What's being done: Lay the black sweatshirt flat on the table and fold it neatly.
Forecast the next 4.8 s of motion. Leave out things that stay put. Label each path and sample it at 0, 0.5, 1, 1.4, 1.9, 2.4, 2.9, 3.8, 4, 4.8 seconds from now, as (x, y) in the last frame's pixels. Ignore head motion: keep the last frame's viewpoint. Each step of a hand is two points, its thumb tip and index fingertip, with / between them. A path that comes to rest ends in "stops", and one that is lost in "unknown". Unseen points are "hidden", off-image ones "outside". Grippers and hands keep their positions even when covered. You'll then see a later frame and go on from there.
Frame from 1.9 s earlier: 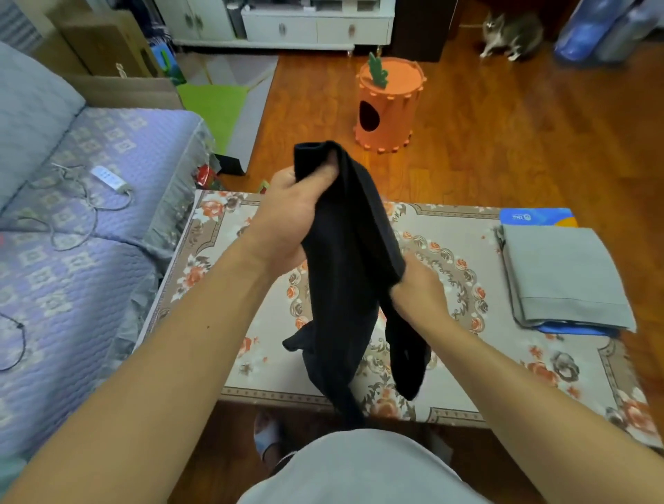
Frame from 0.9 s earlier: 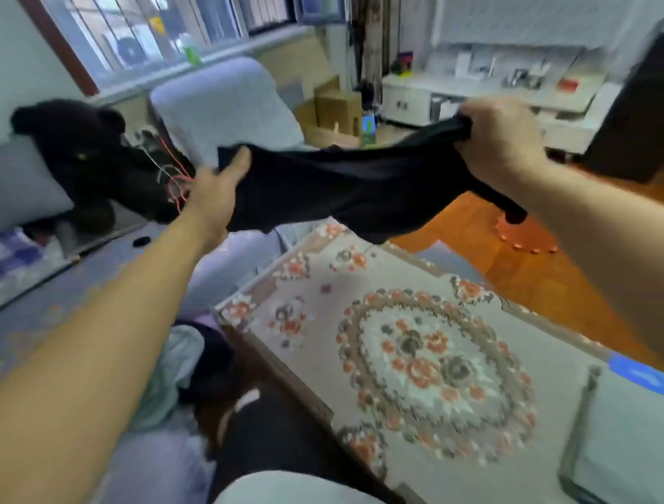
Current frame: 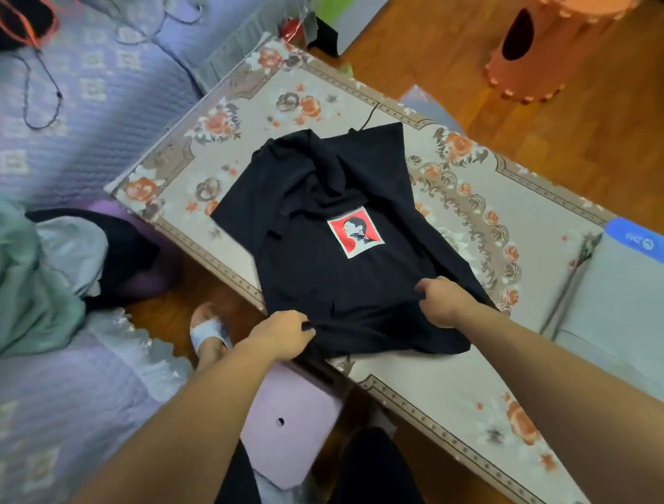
black hooded sweatshirt: (348, 249) (324, 243) (371, 241) (421, 270) (421, 276) (440, 183) hidden (527, 353) (514, 328) (571, 288)
left hand: (314, 329)/(308, 337) (274, 221)/(267, 193) (271, 190)/(275, 186) (362, 303)/(352, 272) (374, 360)/(364, 298) (244, 140)/(237, 137) unknown
right hand: (427, 300)/(417, 288) (364, 196)/(369, 160) (528, 217)/(529, 211) (478, 302)/(482, 272) (469, 356)/(469, 361) outside unknown

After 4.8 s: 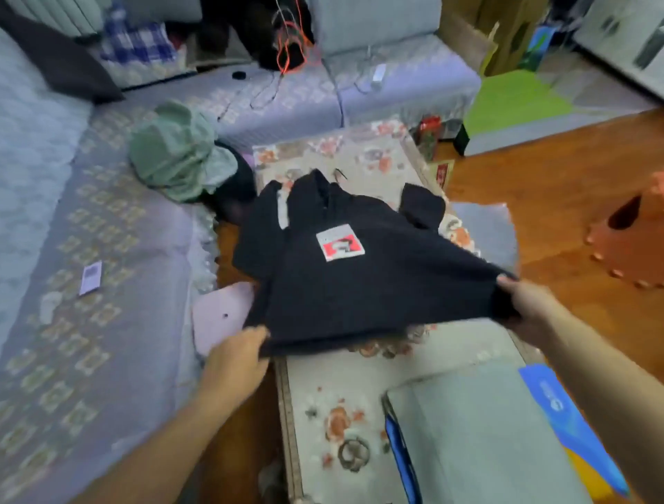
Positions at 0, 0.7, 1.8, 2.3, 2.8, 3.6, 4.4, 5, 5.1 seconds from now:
black hooded sweatshirt: (353, 270) (360, 312) (343, 278) (354, 282) (352, 272) (352, 285) (353, 292) (369, 287) (367, 280)
left hand: (262, 359)/(266, 342) (295, 437)/(307, 422) (320, 250)/(319, 235) (323, 252)/(321, 239) (323, 251)/(320, 238) (324, 251)/(321, 235) (313, 264)/(311, 248) (332, 241)/(329, 232) (321, 226)/(314, 221)
right hand: (497, 278)/(493, 277) (477, 361)/(484, 343) (371, 234)/(376, 221) (419, 211)/(434, 218) (483, 192)/(482, 184) (396, 252)/(393, 242) (426, 252)/(438, 262) (452, 269)/(464, 270) (445, 261)/(458, 257)

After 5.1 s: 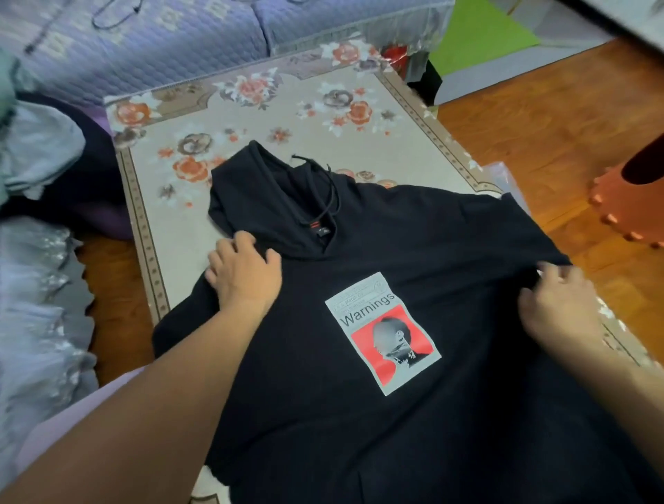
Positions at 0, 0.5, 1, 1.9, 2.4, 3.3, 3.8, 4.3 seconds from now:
black hooded sweatshirt: (389, 353) (383, 350) (388, 341) (386, 345) (390, 349) (382, 332) (366, 323) (370, 329)
left hand: (271, 249)/(254, 240) (249, 191)/(233, 175) (262, 276)/(244, 255) (261, 286)/(241, 257) (261, 286)/(241, 256) (262, 289)/(243, 260) (312, 172)/(240, 137) (155, 133)/(146, 120)
right hand: (532, 290)/(549, 276) (384, 250)/(393, 225) (385, 248)/(394, 224) (354, 306)/(369, 307) (357, 217)/(372, 220) (301, 143)/(291, 140) outside (433, 43)/(426, 28)

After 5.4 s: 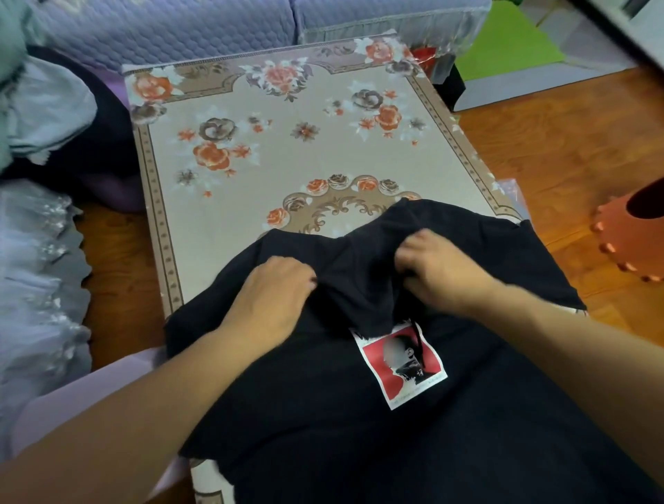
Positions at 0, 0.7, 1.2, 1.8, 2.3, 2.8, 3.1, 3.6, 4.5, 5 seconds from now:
black hooded sweatshirt: (405, 379) (397, 363) (413, 397) (400, 375) (400, 373) (399, 378) stops
left hand: (311, 279)/(306, 288) (267, 167)/(254, 198) (265, 350)/(259, 347) (286, 294)/(275, 258) (275, 275)/(263, 269) (277, 303)/(275, 295) (281, 319)/(255, 306) (279, 284)/(255, 287) (277, 317)/(266, 296) (348, 299)/(348, 261)
right hand: (409, 277)/(402, 275) (438, 116)/(416, 114) (507, 349)/(501, 340) (449, 222)/(441, 211) (435, 244)/(451, 226) (413, 280)/(421, 277) (445, 300)/(458, 264) (400, 264)/(414, 235) stops

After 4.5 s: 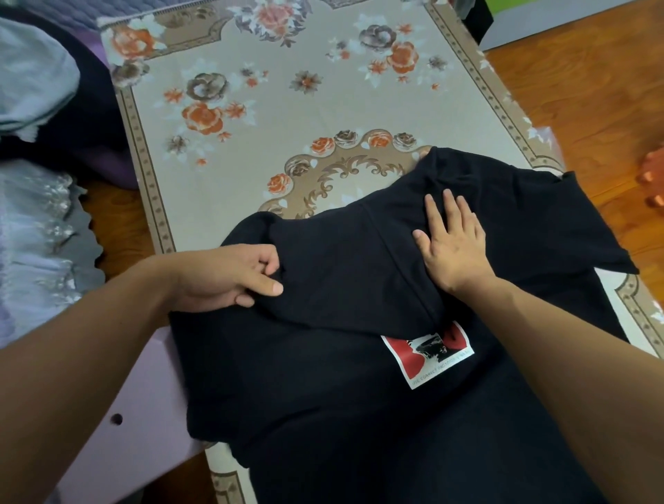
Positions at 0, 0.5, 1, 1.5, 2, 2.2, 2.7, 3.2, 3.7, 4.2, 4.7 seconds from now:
black hooded sweatshirt: (425, 353) (423, 355) (421, 355) (406, 372) (401, 384) (387, 399) (365, 404) (329, 423) (320, 435) (406, 488) (429, 402)
left hand: (282, 295)/(268, 273) (361, 273)/(360, 229) (294, 288)/(287, 246) (164, 408)/(175, 414) (133, 375)/(141, 360) outside/(23, 384) outside outside outside (324, 469)/(291, 373) (278, 419)/(209, 364)
right hand: (419, 228)/(433, 196) (423, 228)/(434, 196) (386, 222)/(401, 187) (304, 302)/(317, 261) (299, 303)/(312, 258) (304, 303)/(312, 258) (301, 304)/(309, 260) (216, 445)/(192, 416) (150, 459)/(166, 398) (380, 327)/(351, 295) (491, 278)/(481, 277)

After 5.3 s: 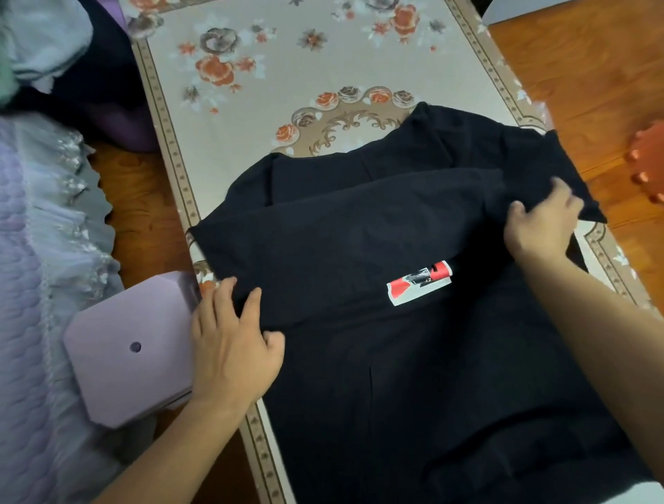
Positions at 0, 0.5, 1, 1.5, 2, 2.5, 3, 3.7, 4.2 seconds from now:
black hooded sweatshirt: (420, 312) (416, 304) (425, 289) (420, 289) (453, 286) (427, 306) (418, 312) (412, 313) (444, 338)
left hand: (268, 330)/(251, 285) (330, 257)/(316, 220) (438, 233)/(438, 197) (435, 233)/(438, 197) (393, 193)/(383, 162) (293, 265)/(282, 254) (344, 278)/(343, 238) outside outside
right hand: (510, 205)/(547, 186) (435, 216)/(452, 185) (649, 218)/(646, 226) (598, 211)/(596, 211) (548, 199)/(515, 193) (518, 226)/(538, 223) (465, 227)/(485, 189) (615, 408)/(661, 395) outside

